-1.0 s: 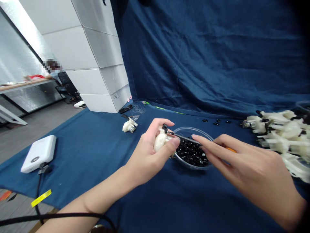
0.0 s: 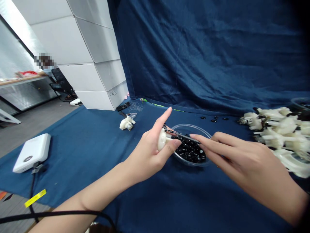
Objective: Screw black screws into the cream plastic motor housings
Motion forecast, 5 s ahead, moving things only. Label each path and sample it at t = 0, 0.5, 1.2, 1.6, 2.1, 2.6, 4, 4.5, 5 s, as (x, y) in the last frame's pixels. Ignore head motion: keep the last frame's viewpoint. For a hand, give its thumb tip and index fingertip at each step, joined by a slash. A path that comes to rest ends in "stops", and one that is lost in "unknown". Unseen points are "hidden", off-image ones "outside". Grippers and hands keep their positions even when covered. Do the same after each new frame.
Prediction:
orange and black screwdriver: (201, 142) (204, 149) (203, 140) (201, 143) (205, 150) (213, 161) (216, 150) (207, 138) (205, 140)
cream plastic motor housing: (163, 138) (164, 142) (163, 138) (162, 138) (164, 142) (159, 137) (160, 132) (157, 128) (154, 126)
left hand: (182, 140)/(172, 109) (180, 147)/(179, 114) (182, 138)/(172, 114) (182, 141)/(174, 114) (181, 148)/(180, 114) (180, 146)/(174, 118) (175, 139)/(171, 111) (170, 130)/(165, 111) (168, 124)/(163, 108)
right hand: (207, 149)/(193, 136) (202, 155)/(187, 144) (208, 145)/(197, 129) (207, 148)/(196, 137) (205, 155)/(190, 148) (203, 171)/(199, 155) (211, 157)/(209, 155) (210, 145)/(202, 135) (203, 150)/(201, 137)

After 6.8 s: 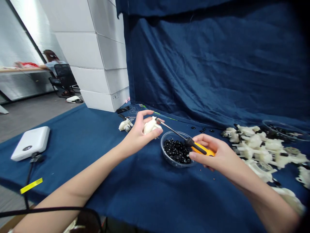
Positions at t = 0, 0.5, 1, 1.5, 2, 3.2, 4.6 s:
orange and black screwdriver: (190, 142) (185, 146) (186, 146) (187, 152) (189, 146) (189, 144) (193, 145)
cream plastic motor housing: (152, 126) (145, 129) (147, 128) (145, 128) (146, 128) (144, 128) (147, 131)
left hand: (163, 130)/(156, 116) (151, 123)/(150, 126) (154, 124)/(151, 126) (152, 126)/(150, 123) (154, 126)/(151, 126) (152, 127)/(148, 123) (155, 127)/(152, 130)
right hand: (187, 151)/(190, 148) (185, 152)/(185, 143) (185, 152)/(186, 151) (187, 150)/(192, 170) (188, 152)/(188, 153) (188, 152)/(188, 143) (195, 150)/(194, 137)

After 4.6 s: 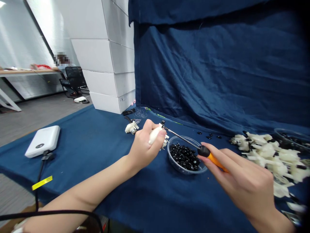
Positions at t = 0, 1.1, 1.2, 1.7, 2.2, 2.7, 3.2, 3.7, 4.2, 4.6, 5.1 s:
orange and black screwdriver: (203, 151) (201, 151) (200, 152) (221, 159) (221, 167) (205, 149) (202, 153) (202, 155) (202, 153) (202, 152) (212, 149)
cream plastic motor housing: (156, 135) (156, 133) (150, 124) (173, 158) (180, 173) (166, 136) (162, 133) (160, 135) (160, 135) (160, 134) (181, 168)
left hand: (165, 130)/(161, 133) (163, 128)/(158, 129) (159, 119)/(153, 123) (180, 137)/(185, 161) (191, 148)/(189, 167) (166, 124)/(166, 129) (163, 123)/(161, 125) (165, 133)/(162, 130) (166, 133)/(163, 130) (166, 133)/(163, 131) (187, 140)/(183, 155)
right hand: (205, 156)/(204, 143) (202, 157)/(200, 150) (201, 157)/(200, 153) (196, 159)/(192, 151) (191, 169)/(192, 164) (204, 157)/(200, 146) (204, 158)/(195, 146) (202, 160)/(193, 158) (204, 159)/(198, 145) (203, 158)/(197, 144) (205, 153)/(200, 146)

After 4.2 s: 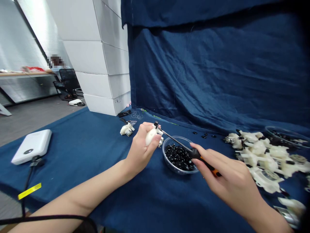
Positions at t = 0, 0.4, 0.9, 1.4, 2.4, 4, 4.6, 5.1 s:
orange and black screwdriver: (195, 153) (195, 152) (205, 149) (210, 164) (203, 163) hidden (187, 151) (176, 152)
cream plastic motor housing: (153, 137) (153, 136) (174, 169) (177, 178) (172, 172) hidden hidden hidden
cream plastic motor housing: (127, 129) (127, 129) (127, 129) (127, 129) (127, 129) hidden (143, 127) (142, 129)
left hand: (159, 135)/(156, 132) (159, 134)/(156, 132) (179, 141)/(177, 156) (185, 151)/(188, 172) (187, 153)/(184, 170) unknown
right hand: (197, 160)/(191, 146) (197, 159)/(190, 144) (198, 153)/(193, 146) (187, 168)/(181, 161) (184, 168)/(184, 165) unknown

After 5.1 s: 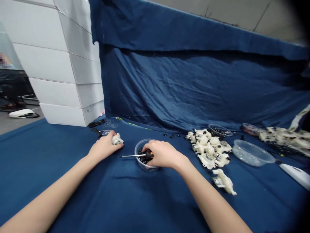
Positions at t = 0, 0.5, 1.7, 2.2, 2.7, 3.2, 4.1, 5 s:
orange and black screwdriver: (148, 155) (147, 156) (167, 139) (163, 142) (161, 144) (160, 148) (152, 158) (151, 160)
cream plastic motor housing: (117, 139) (118, 139) (132, 146) (136, 150) (134, 147) (135, 153) (131, 165) (129, 167)
small black screw fitting: hidden hidden (155, 142) (148, 143) (148, 146) (146, 148) hidden hidden
left hand: (123, 143)/(116, 138) (124, 144)/(117, 138) (132, 142)/(137, 136) (145, 162)/(143, 142) (144, 156)/(137, 139) (145, 166)/(139, 145) (141, 149)/(142, 153) (142, 152)/(141, 160)
right hand: (144, 163)/(144, 152) (145, 167)/(147, 157) (153, 142)/(153, 142) (149, 146)/(149, 144) (148, 146)/(147, 145) (148, 149)/(145, 147) (150, 156)/(138, 154) (147, 156)/(138, 153)

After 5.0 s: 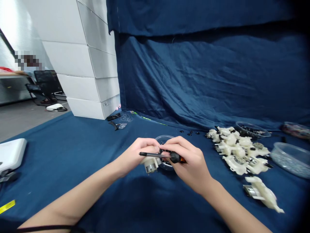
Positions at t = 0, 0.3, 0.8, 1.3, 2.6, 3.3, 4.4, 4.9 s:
orange and black screwdriver: (174, 157) (173, 160) (177, 151) (170, 142) (170, 142) (181, 142) (184, 149) (187, 156)
cream plastic motor housing: (151, 162) (151, 165) (150, 157) (135, 138) (136, 136) (141, 137) (146, 143) (148, 146)
small black screw fitting: hidden hidden hidden (136, 124) (134, 124) (142, 129) (148, 136) (152, 140)
left hand: (165, 148)/(162, 156) (165, 150)/(161, 157) (160, 143)/(158, 148) (137, 122)/(140, 127) (137, 122)/(138, 127) (153, 133)/(153, 129) (159, 143)/(159, 132) (160, 149)/(162, 136)
right hand: (169, 151)/(159, 147) (171, 154)/(159, 151) (165, 148)/(165, 148) (170, 146)/(167, 137) (171, 145)/(167, 132) (182, 145)/(177, 135) (187, 153)/(180, 143) (186, 156)/(179, 153)

